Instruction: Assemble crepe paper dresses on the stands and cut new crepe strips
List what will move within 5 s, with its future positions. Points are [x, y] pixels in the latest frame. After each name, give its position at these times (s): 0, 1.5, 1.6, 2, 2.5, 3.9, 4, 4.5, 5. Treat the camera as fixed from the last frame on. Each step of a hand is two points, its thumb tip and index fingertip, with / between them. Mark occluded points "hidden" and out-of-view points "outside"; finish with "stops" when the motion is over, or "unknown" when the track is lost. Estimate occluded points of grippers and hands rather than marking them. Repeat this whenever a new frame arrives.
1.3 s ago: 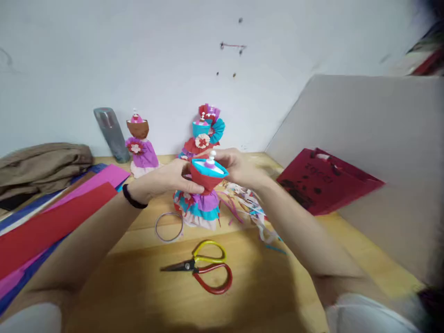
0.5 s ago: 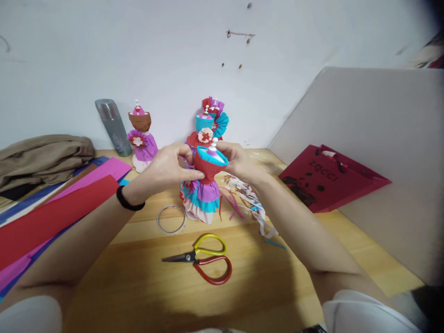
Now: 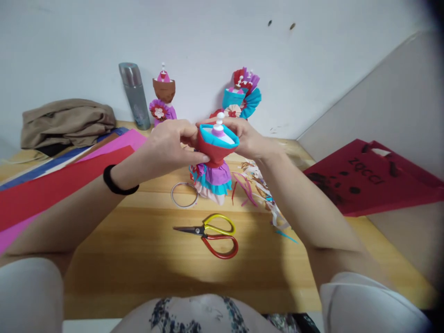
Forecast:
tiered crepe paper dress with blue bodice on a mannequin stand: [214, 173] [189, 185] [190, 185] [203, 187] [238, 196] [199, 203] [198, 205] [198, 205] [194, 204]
scissors with red and yellow handles: [206, 231] [206, 231] [206, 231] [206, 231] [206, 231] [206, 231] [210, 230] [212, 232] [236, 257]
short red crepe paper strip: [216, 153] [174, 174] [175, 174] [175, 177] [211, 184] [172, 196] [171, 201] [178, 240] [183, 249]
right hand: [205, 136]/[205, 141] [169, 174]/[157, 173] [169, 174]/[156, 173] [173, 177]/[162, 177] [207, 184]/[197, 184] [210, 234]/[212, 238] [215, 243]/[212, 245] [219, 240]/[213, 235] [244, 261]/[220, 244]

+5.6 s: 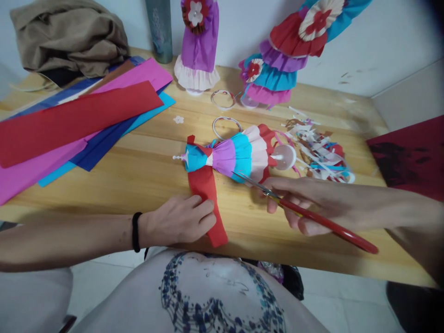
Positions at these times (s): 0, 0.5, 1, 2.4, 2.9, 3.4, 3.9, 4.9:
scissors with red and yellow handles: [279, 198] [253, 192] [242, 190] [270, 182] [241, 171] [236, 172] stops
short red crepe paper strip: [205, 188] [203, 187] [201, 186] [199, 169] [206, 147] stops
left hand: [207, 216]/[201, 220] [203, 214]/[203, 216] [200, 213]/[199, 218] [201, 173]/[198, 179] [207, 154]/[190, 157] [209, 137]/[196, 135] [213, 150]/[188, 136] [206, 142]/[193, 136]
right hand: [283, 223]/[251, 199] [252, 204]/[245, 192] [243, 203]/[236, 197] [276, 189]/[258, 170] [241, 179]/[231, 154] [236, 181]/[226, 156] stops

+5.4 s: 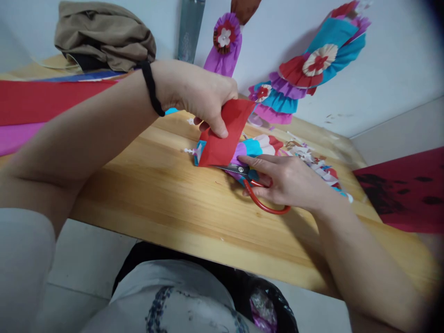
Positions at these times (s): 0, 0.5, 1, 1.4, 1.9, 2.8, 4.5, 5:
scissors with red and yellow handles: [247, 173] [248, 174] [251, 174] [250, 177] [256, 172] [255, 163] [261, 162] [252, 159]
left hand: [224, 139]/[212, 130] [224, 139]/[211, 131] [230, 140]/[212, 135] [227, 144]/[214, 136] [230, 136]/[225, 131] [230, 132]/[224, 129] stops
right hand: [249, 182]/[238, 160] [251, 183]/[238, 162] [256, 183]/[241, 160] [255, 189]/[239, 169] [263, 182]/[248, 163] [261, 173]/[244, 156] [269, 173]/[253, 159] unknown

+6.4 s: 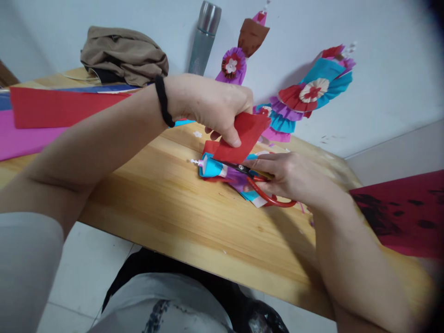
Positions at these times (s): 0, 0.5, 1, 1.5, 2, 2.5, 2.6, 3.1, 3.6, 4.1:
tiered crepe paper dress with blue bodice on a mannequin stand: [240, 180] [240, 180] [240, 180] [240, 180] [240, 180] [248, 164] [244, 164] [236, 167] [237, 171] [236, 173]
scissors with red and yellow handles: [248, 172] [236, 200] [221, 234] [219, 228] stops
short red crepe paper strip: [211, 151] [211, 151] [211, 151] [218, 182] stops
small red crepe paper offcut: [244, 137] [202, 89] [174, 146] stops
left hand: [234, 148]/[228, 142] [191, 100]/[185, 97] [183, 117]/[180, 111] [211, 150]/[206, 147] [219, 148]/[215, 144] [220, 148]/[217, 145] [220, 149]/[216, 146] [222, 146]/[214, 143] stops

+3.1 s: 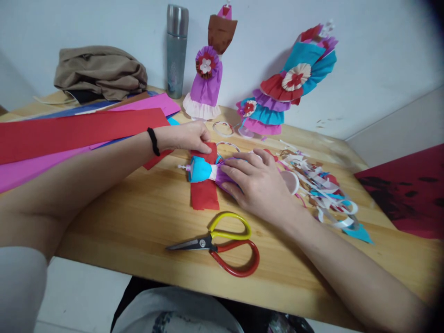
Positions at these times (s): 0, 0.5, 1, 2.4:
left hand: [207, 151]/[198, 150] [206, 151]/[198, 148] [207, 153]/[198, 149] [215, 157]/[217, 155]

